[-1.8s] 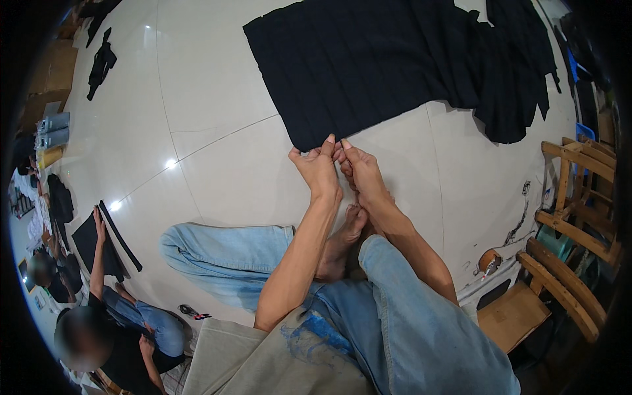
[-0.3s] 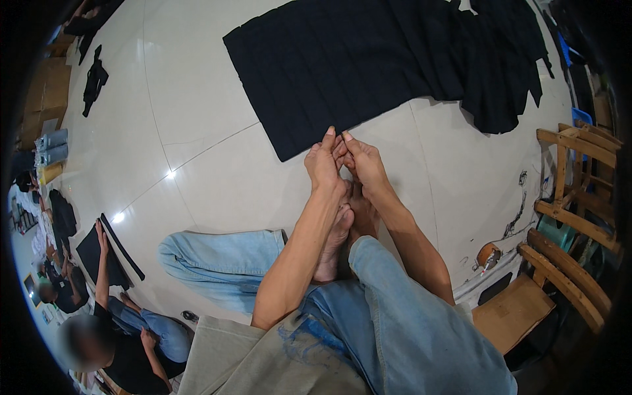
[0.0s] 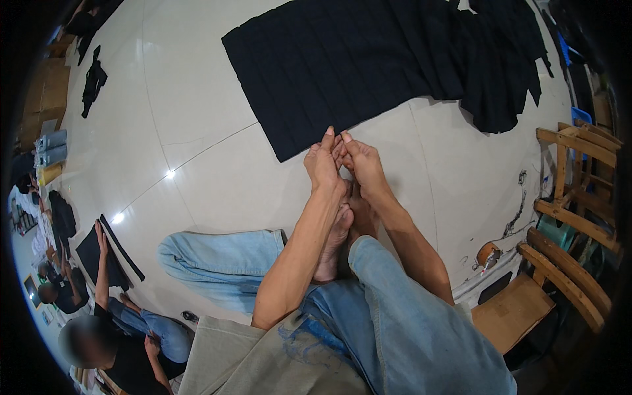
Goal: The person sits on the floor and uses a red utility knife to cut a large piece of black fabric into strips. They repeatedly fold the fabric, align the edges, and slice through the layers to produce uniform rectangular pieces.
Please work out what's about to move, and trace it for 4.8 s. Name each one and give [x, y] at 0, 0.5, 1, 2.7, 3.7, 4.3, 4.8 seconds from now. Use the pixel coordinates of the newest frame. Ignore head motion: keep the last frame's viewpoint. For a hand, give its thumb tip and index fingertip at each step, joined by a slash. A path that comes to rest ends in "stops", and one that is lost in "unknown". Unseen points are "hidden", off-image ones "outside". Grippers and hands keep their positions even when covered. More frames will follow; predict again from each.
large black fabric piece: [365, 64] [363, 64] [363, 64] [379, 64] stops
red thread snips: hidden [370, 143] hidden hidden hidden [449, 175] [449, 175]
left hand: [330, 128]/[328, 137] [348, 116]/[355, 122] [346, 119]/[354, 126] [343, 147]/[339, 139] [220, 280]/[199, 279] [247, 281]/[227, 275] [244, 271]/[225, 268]
right hand: [348, 133]/[341, 152] [374, 133]/[362, 151] [363, 127]/[352, 144] [404, 160]/[407, 153] [404, 130]/[416, 109] [366, 167]/[377, 149] [363, 181]/[372, 159]

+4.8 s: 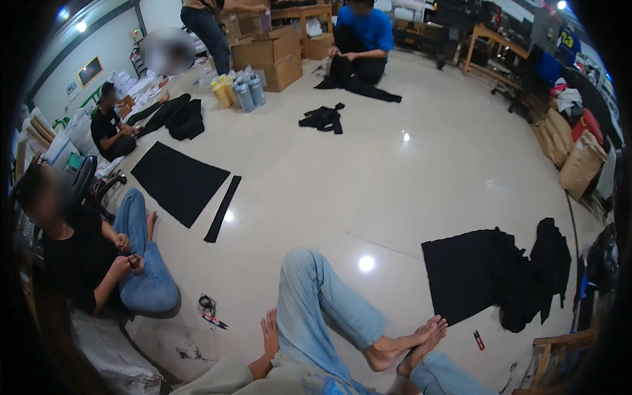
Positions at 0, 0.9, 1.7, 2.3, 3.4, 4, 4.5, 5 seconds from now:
large black fabric piece: [484, 275] [484, 275] [484, 275] [463, 283] [458, 281] stops
left hand: [286, 328]/[277, 313] [308, 321]/[308, 304] [371, 319]/[381, 300] [411, 318]/[422, 302] [404, 319]/[419, 312] [399, 320]/[414, 325] stops
right hand: [424, 330]/[439, 319] [459, 340]/[469, 333] [399, 307]/[424, 298] [430, 340]/[430, 337] [406, 331]/[408, 331] [406, 333]/[408, 330] [406, 340]/[408, 339] [404, 332]/[406, 334]

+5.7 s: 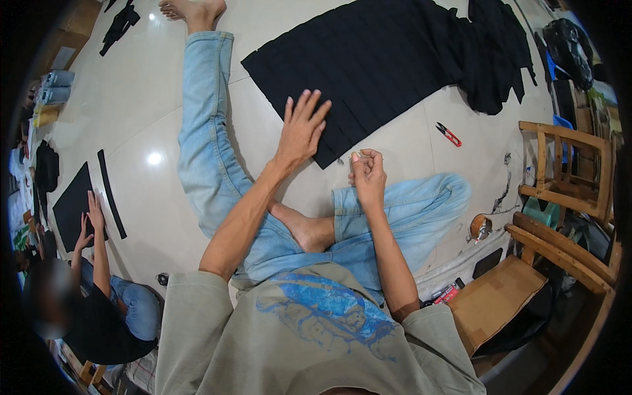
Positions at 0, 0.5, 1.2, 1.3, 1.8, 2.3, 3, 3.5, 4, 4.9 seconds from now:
black thread: [343, 160] [343, 163] [383, 175] [360, 168] [373, 186] [382, 179] [365, 151] [410, 235] [351, 173] [407, 225]
left hand: [321, 124]/[331, 104] [313, 90]/[301, 66] [313, 88]/[299, 65] [310, 83]/[294, 60] [306, 77]/[286, 56] stops
right hand: [353, 156]/[360, 155] [343, 166]/[350, 171] [418, 174]/[410, 175] [377, 154]/[377, 157] [388, 203]/[397, 221] [455, 208]/[456, 203] [383, 148]/[373, 150] [433, 231]/[428, 235] [352, 179]/[366, 174] [431, 213]/[425, 230]

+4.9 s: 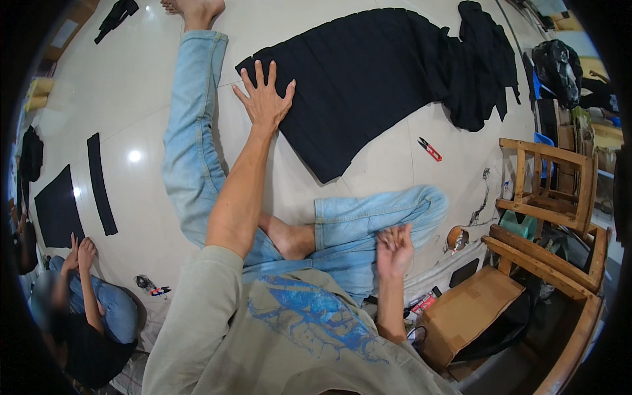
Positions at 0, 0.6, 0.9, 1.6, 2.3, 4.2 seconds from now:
black thread: [386, 235] [326, 182] [361, 173] [393, 249] [330, 188] [359, 169]
right hand: [410, 224]/[404, 240] [323, 181]/[334, 184] [374, 169]/[355, 169] [418, 239]/[409, 254] [332, 185]/[336, 195] [378, 168]/[365, 175]

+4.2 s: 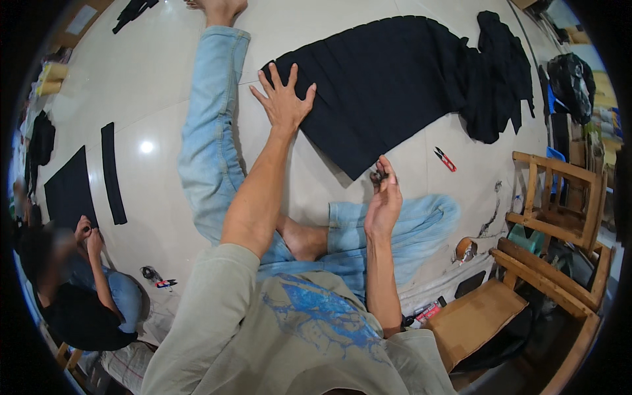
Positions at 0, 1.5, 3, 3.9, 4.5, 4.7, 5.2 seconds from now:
black thread: [377, 176] [374, 194] [417, 285] [430, 308] [434, 322] [417, 269] [399, 223]
right hand: [396, 175]/[383, 182] [366, 194]/[369, 193] [436, 280]/[428, 293] [442, 306]/[437, 311] [450, 314]/[445, 318] [449, 277]/[448, 270] [404, 228]/[402, 229]

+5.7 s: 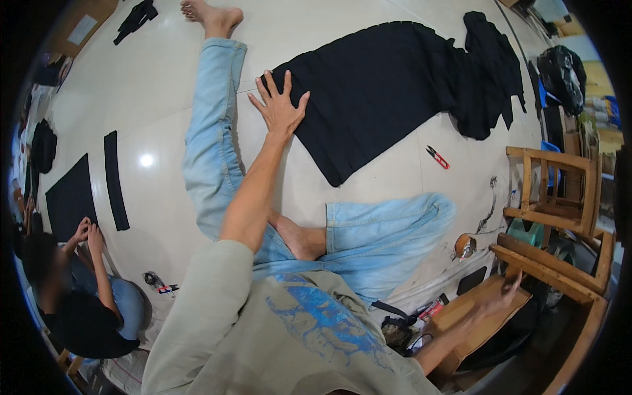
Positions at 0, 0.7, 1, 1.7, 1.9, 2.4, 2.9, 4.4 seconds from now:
black thread: [380, 202] [358, 177] [358, 177] [357, 173] [357, 173] [359, 178] [366, 177] [453, 293]
left hand: [310, 96]/[290, 72] [338, 155]/[346, 132] [354, 165]/[361, 156] [355, 165]/[362, 154] [355, 165]/[363, 154] [356, 165]/[363, 154] [356, 164]/[363, 154] [322, 104]/[302, 79]
right hand: [515, 279]/[510, 272] [351, 181]/[357, 178] [347, 181]/[355, 178] [349, 177]/[357, 174] [350, 176]/[357, 173] [354, 179]/[358, 179] [353, 176]/[362, 179] [452, 284]/[451, 300]

